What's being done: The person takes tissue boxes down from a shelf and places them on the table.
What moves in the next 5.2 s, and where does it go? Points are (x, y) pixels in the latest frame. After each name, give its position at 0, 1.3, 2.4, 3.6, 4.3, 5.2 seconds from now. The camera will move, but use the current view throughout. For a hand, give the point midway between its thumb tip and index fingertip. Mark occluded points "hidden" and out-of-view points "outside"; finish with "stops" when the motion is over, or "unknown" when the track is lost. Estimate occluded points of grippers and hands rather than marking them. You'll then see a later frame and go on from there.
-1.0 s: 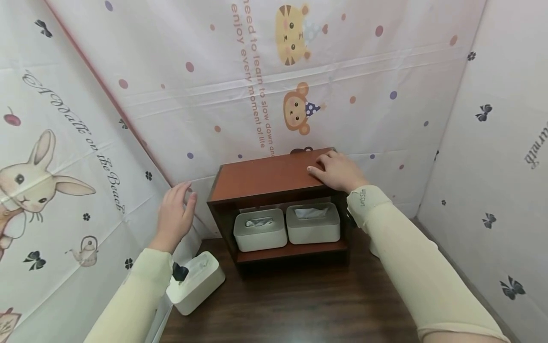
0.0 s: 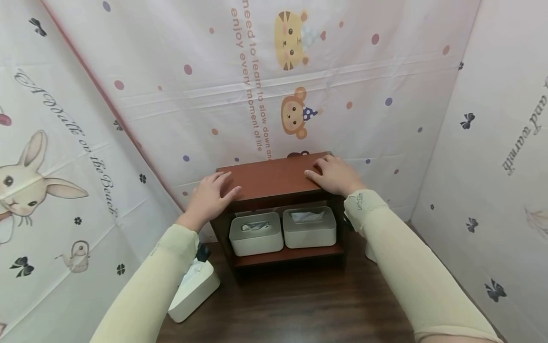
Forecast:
right hand: (312, 169) (312, 167) (309, 208) (294, 210) (306, 224) (307, 232)

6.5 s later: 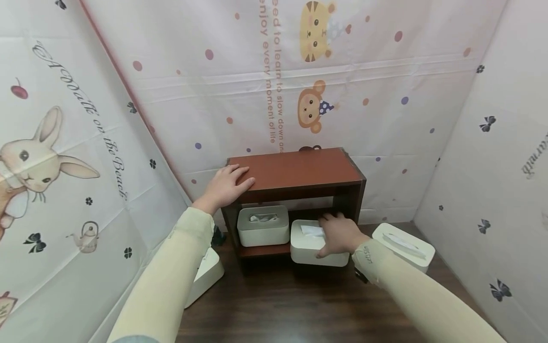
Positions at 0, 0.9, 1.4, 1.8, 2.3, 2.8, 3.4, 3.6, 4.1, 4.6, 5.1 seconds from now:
white tissue box: (319, 241) (324, 233) (346, 230) (375, 230) (405, 245) (397, 258) (387, 264) (388, 263) (387, 266) (387, 272) (389, 277)
right hand: (321, 242) (327, 233) (353, 231) (384, 231) (420, 249) (408, 261) (393, 263) (393, 262) (391, 264) (390, 270) (392, 275)

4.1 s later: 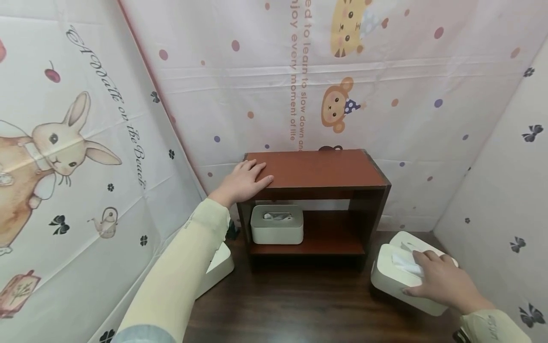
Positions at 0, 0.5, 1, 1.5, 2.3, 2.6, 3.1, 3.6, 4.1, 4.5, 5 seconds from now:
white tissue box: (408, 277) (408, 284) (409, 289) (412, 291) stops
right hand: (412, 275) (410, 282) (412, 288) (416, 291) (416, 294) (416, 295) (415, 292) (417, 291) (416, 276) (413, 245) (405, 184)

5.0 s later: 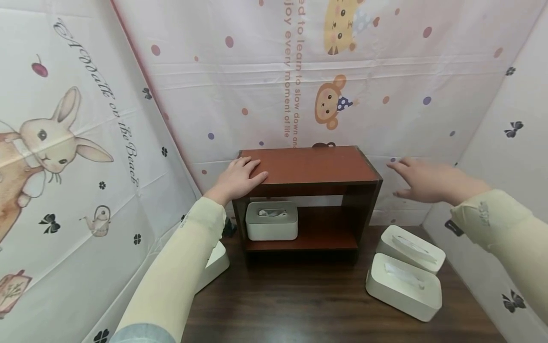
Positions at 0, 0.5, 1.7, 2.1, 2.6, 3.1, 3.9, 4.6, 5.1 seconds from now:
right hand: (397, 180) (363, 152) (356, 158) stops

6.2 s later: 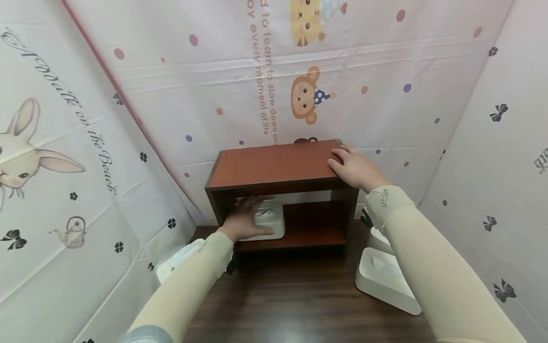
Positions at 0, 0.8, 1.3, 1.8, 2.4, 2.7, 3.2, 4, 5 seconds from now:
white tissue box: (259, 220) (262, 226) (265, 231) (265, 239) (262, 248) (258, 252) (249, 261) (233, 276) (212, 297)
left hand: (269, 216) (272, 220) (273, 227) (275, 236) (272, 246) (269, 252) (259, 262) (242, 276) (220, 296)

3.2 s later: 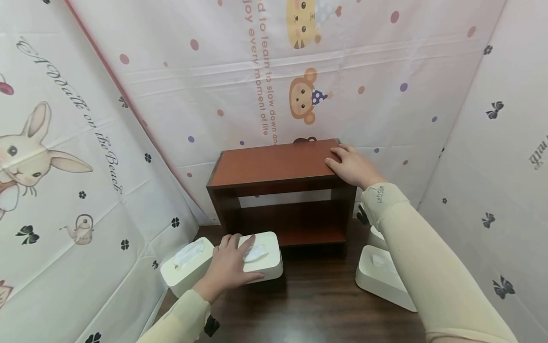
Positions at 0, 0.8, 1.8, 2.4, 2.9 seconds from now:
white tissue box: (250, 257) (235, 272) (214, 293) (206, 299) (204, 300)
left hand: (259, 258) (243, 272) (221, 292) (213, 297) (211, 299)

